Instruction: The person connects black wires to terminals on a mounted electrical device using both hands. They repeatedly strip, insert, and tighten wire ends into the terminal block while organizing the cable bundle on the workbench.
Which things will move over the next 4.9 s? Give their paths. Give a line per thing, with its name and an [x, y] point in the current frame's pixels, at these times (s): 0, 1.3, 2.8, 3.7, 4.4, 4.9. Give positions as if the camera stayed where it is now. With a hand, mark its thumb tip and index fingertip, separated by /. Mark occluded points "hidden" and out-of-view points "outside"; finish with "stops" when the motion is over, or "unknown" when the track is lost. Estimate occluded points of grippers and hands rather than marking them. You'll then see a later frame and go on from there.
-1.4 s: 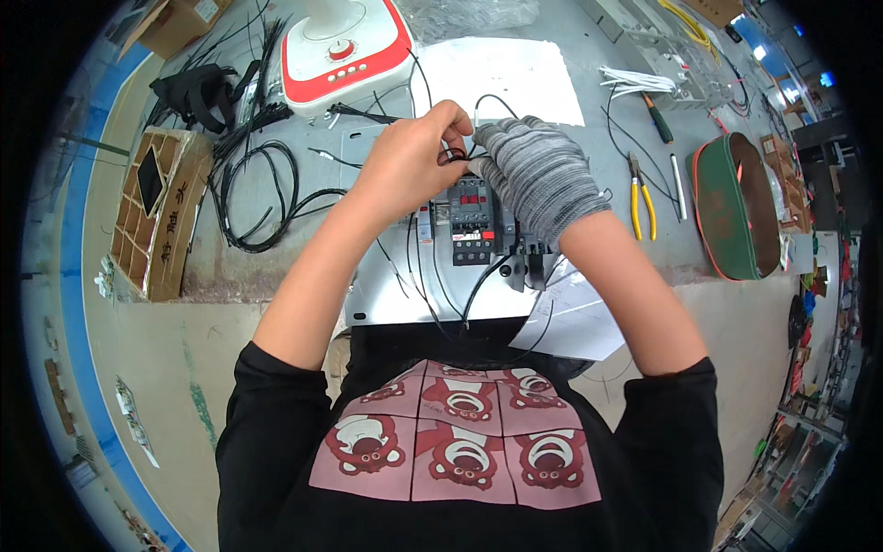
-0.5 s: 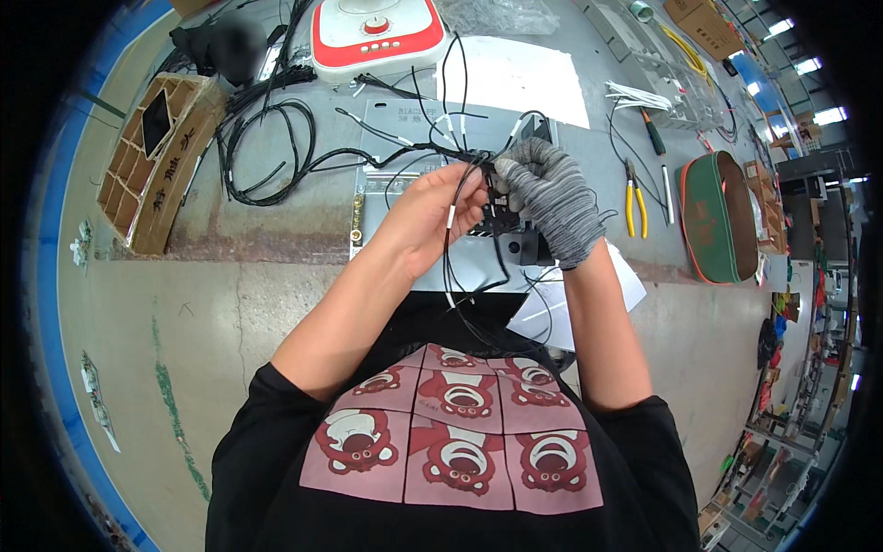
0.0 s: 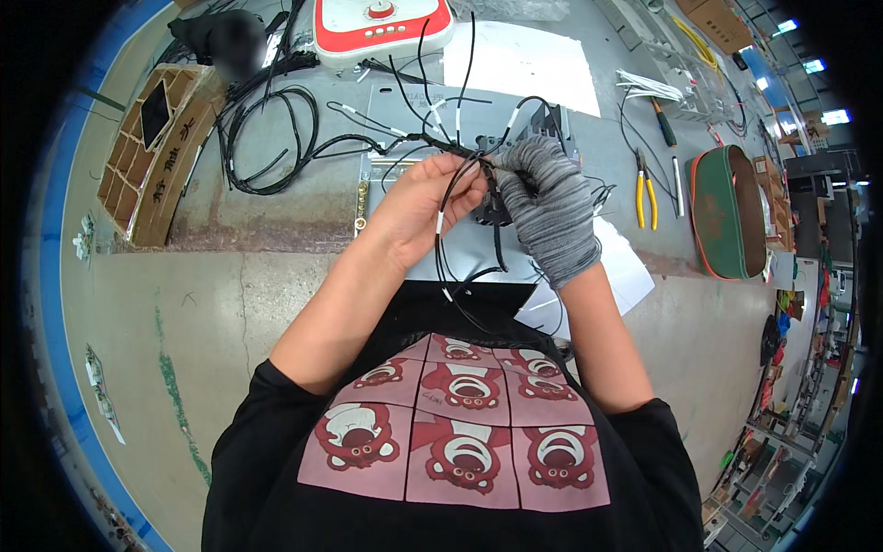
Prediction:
black wire harness with white labels: [480, 157] [473, 161] [475, 152] [456, 193] [453, 178] [459, 148]
left hand: [470, 164]/[478, 169] [489, 168]/[497, 162] [469, 191]/[464, 221] [460, 202]/[466, 187] [461, 184]/[465, 178] [459, 154]/[461, 160]
right hand: [503, 175]/[505, 161] [508, 165]/[507, 160] [495, 171]/[487, 158] [481, 213]/[481, 205] [490, 266]/[492, 236] [534, 214]/[539, 199]

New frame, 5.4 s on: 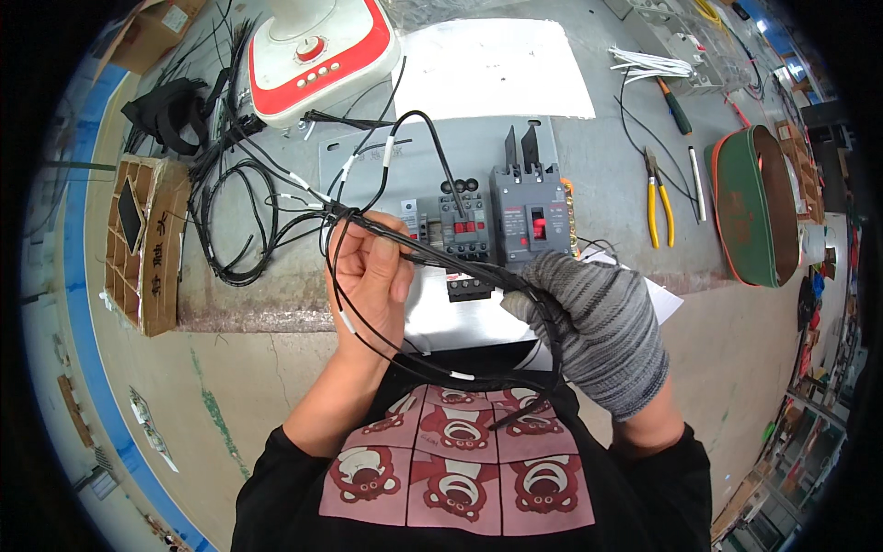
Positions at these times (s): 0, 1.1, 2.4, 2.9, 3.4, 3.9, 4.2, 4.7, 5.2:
black wire harness with white labels: [379, 229] [451, 190] [458, 179] [465, 176] [464, 172] [470, 175] [456, 166] [439, 156] [446, 137]
left hand: [388, 233]/[393, 227] [426, 178]/[423, 192] [406, 154]/[415, 161] [411, 150]/[417, 158] [410, 147]/[415, 155] [410, 147]/[417, 155] [413, 147]/[418, 155] [420, 147]/[427, 157] [398, 134]/[404, 144]
right hand: [520, 302]/[528, 280] [565, 265]/[545, 262] [571, 299]/[556, 272] [580, 306]/[560, 273] [578, 308]/[559, 266] [590, 304]/[567, 262] [591, 307]/[573, 262] [607, 245]/[591, 224] [621, 187]/[580, 187]

